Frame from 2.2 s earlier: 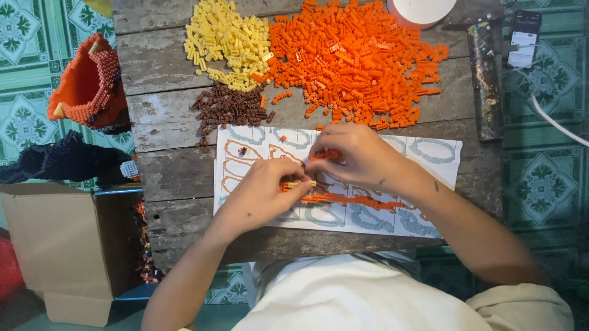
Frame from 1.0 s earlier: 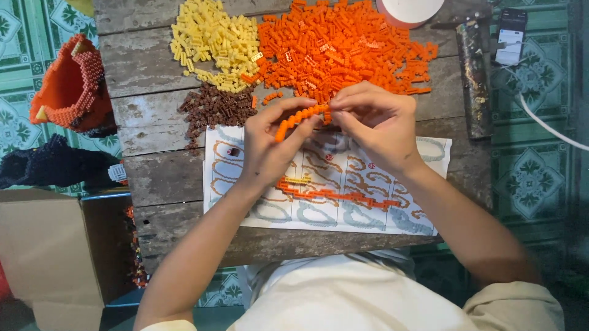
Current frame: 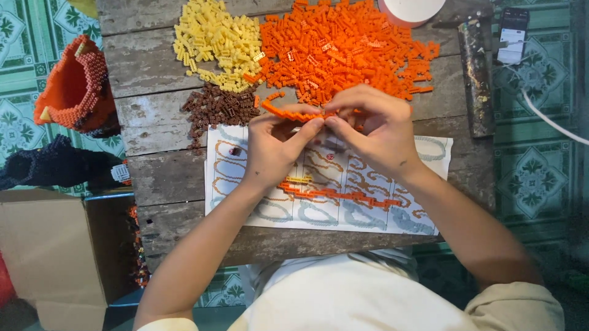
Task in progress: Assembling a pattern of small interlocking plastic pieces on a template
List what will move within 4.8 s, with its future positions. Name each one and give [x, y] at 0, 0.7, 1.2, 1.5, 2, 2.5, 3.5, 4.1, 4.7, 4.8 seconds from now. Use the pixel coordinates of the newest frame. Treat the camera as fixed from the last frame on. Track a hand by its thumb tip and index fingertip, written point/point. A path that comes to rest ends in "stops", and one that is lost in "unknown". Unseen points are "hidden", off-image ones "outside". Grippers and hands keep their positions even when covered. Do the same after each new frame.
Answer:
short curved orange brick strip: [294, 116] [299, 122] [307, 124] [302, 123] [303, 119] [303, 119] [307, 118] [305, 113] [313, 114] [310, 116]
right hand: [329, 116]/[328, 104] [331, 114]/[331, 104] [334, 130]/[332, 114] [337, 119]/[338, 108] [333, 118]/[328, 110] [334, 121]/[327, 112] [334, 124]/[327, 120] [329, 117]/[323, 110] [336, 111]/[331, 97] [330, 118]/[325, 107]

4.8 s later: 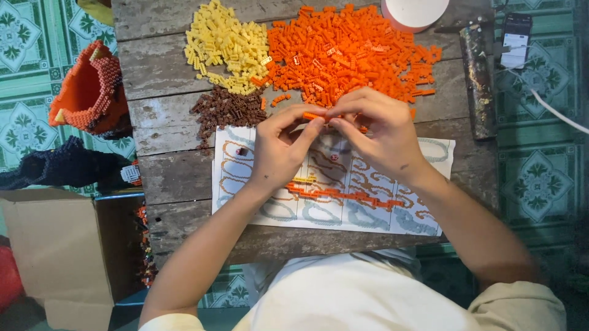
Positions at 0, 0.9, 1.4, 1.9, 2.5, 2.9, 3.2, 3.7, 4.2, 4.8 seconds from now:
short curved orange brick strip: [315, 117] [319, 118] [328, 120] hidden hidden hidden hidden hidden hidden hidden
long orange brick strip: [342, 195] [342, 195] [342, 195] [342, 195] [305, 193] [339, 169] [339, 169] [330, 175] [353, 178] [353, 178]
small yellow brick strip: [305, 180] [305, 180] [305, 180] [305, 180] [300, 179] [305, 168] [308, 168] [308, 171] [314, 135] [319, 129]
left hand: [320, 119]/[324, 109] [320, 121]/[321, 109] [323, 122]/[323, 114] [325, 125]/[333, 116] [299, 114]/[310, 109] [292, 170]/[296, 172] [302, 169]/[304, 176] [300, 169]/[302, 176] [319, 148]/[321, 127] [314, 131]/[320, 124]
right hand: [334, 118]/[329, 109] [331, 120]/[328, 113] [339, 118]/[337, 116] [354, 100]/[343, 96] [312, 183]/[309, 174] [312, 172]/[307, 165] [312, 169]/[308, 166] [315, 171]/[312, 173] [325, 136]/[321, 125] [331, 132]/[326, 117]

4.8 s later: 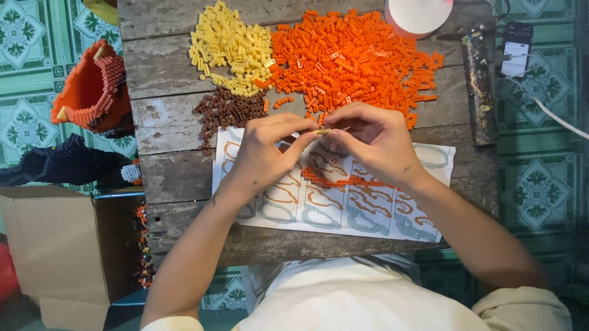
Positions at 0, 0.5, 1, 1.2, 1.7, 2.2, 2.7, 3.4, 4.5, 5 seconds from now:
left hand: [316, 134]/[322, 127] [312, 130]/[322, 113] [313, 129]/[318, 115] [319, 134]/[319, 115] [321, 133]/[322, 126] [325, 145]/[327, 138] [237, 77]/[237, 74] [271, 111]/[255, 113] [271, 99]/[278, 96] [248, 83]/[253, 83]
right hand: [333, 135]/[328, 120] [336, 130]/[327, 117] [340, 130]/[329, 118] [334, 131]/[323, 121] [328, 139]/[330, 131] [333, 141]/[335, 134] [275, 76]/[258, 54] [259, 77]/[269, 73] [302, 114]/[300, 109] [291, 142]/[288, 132]

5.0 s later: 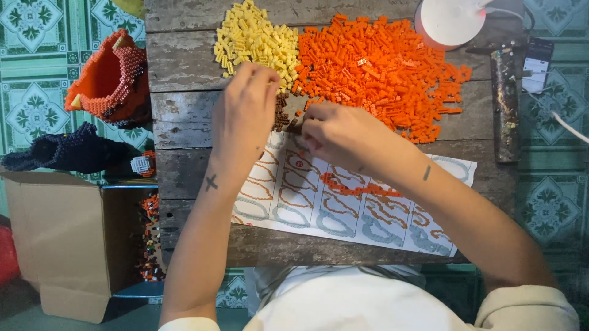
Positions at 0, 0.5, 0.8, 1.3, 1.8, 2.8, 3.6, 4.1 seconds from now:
long orange brick strip: [370, 188] [370, 188] [351, 190] [358, 181] [342, 188] [331, 149] [331, 148] [342, 139]
left hand: [273, 84]/[277, 84] [305, 130]/[306, 129] [319, 150]/[321, 151] [345, 144]/[351, 123] [337, 134]/[339, 133] [346, 149]/[348, 145] [341, 150]/[344, 136] [338, 147]/[345, 134]
right hand: [311, 146]/[307, 136] [338, 149]/[331, 140] [342, 193]/[340, 179] [361, 137]/[355, 114] [349, 138]/[365, 135] [355, 145]/[349, 134] [355, 145]/[352, 136] [350, 141]/[348, 129]

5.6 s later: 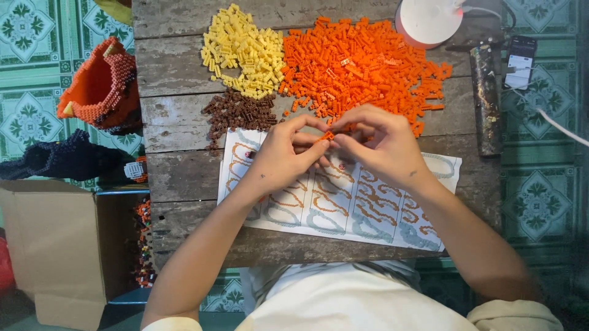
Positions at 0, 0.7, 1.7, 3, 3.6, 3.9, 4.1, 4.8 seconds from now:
long orange brick strip: [327, 137] [329, 138] [300, 124] [296, 125] [296, 119] stops
left hand: [324, 146]/[330, 133] [327, 147]/[334, 136] [327, 135]/[324, 124] [328, 134]/[327, 123] [330, 134]/[326, 125] [323, 127]/[327, 118] [324, 129]/[324, 123] [319, 126]/[320, 118]
right hand: [335, 137]/[332, 123] [342, 129]/[341, 112] [341, 134]/[344, 125] [340, 133]/[336, 119] [345, 129]/[339, 114] [339, 131]/[337, 120] [342, 135]/[340, 124] [347, 126]/[349, 112]

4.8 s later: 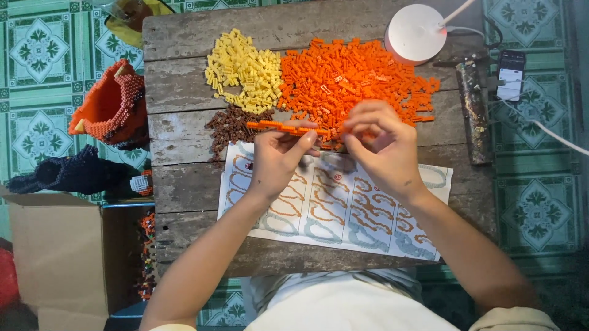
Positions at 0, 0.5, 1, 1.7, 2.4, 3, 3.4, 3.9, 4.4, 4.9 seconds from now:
long orange brick strip: [291, 129] [296, 134] [301, 136] [304, 139] [306, 146] [309, 138] [317, 141] stops
left hand: [315, 137]/[316, 130] [324, 143]/[325, 135] [327, 145]/[323, 135] [324, 148]/[323, 138] [325, 152]/[322, 140] [322, 151]/[323, 143] [320, 144]/[322, 137] [318, 144]/[331, 136] [322, 142]/[327, 134] [329, 149]/[325, 139]
right hand: [342, 137]/[344, 124] [336, 145]/[337, 137] [333, 141]/[330, 131] [336, 143]/[337, 132] [335, 147]/[329, 136] [336, 149]/[332, 131] [339, 142]/[338, 128] [345, 127]/[340, 118] [336, 145]/[336, 135] [334, 142]/[330, 131]

